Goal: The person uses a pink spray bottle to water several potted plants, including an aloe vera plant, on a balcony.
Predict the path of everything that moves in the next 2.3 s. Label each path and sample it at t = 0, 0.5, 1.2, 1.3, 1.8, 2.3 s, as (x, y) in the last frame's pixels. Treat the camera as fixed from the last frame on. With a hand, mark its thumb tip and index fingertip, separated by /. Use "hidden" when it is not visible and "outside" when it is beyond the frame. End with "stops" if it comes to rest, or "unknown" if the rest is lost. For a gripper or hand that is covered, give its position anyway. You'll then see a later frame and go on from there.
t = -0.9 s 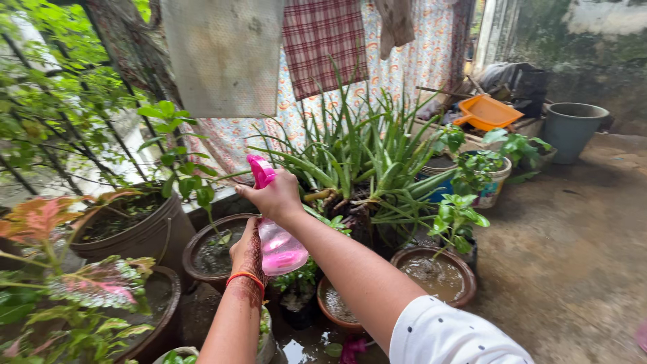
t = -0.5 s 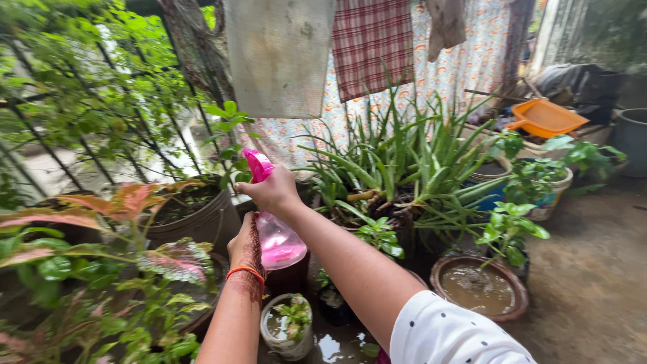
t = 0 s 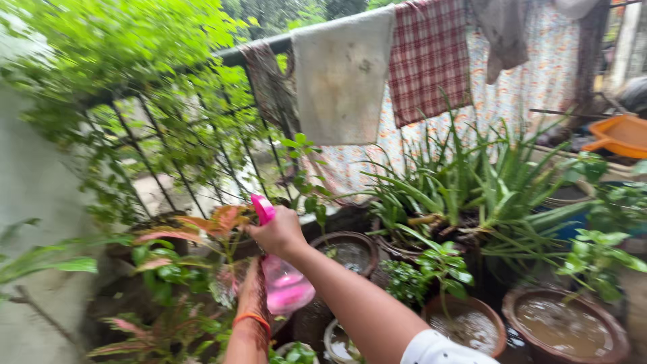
pink spray bottle: (281, 269) (234, 286) (126, 348) (112, 358) outside outside
left hand: (260, 251)/(272, 258) (211, 274)/(225, 282) (90, 341)/(125, 335) (74, 349)/(103, 352) outside outside
right hand: (242, 229)/(264, 228) (186, 257)/(208, 249) (31, 336)/(74, 312) (24, 331)/(61, 313) outside/(14, 361) outside

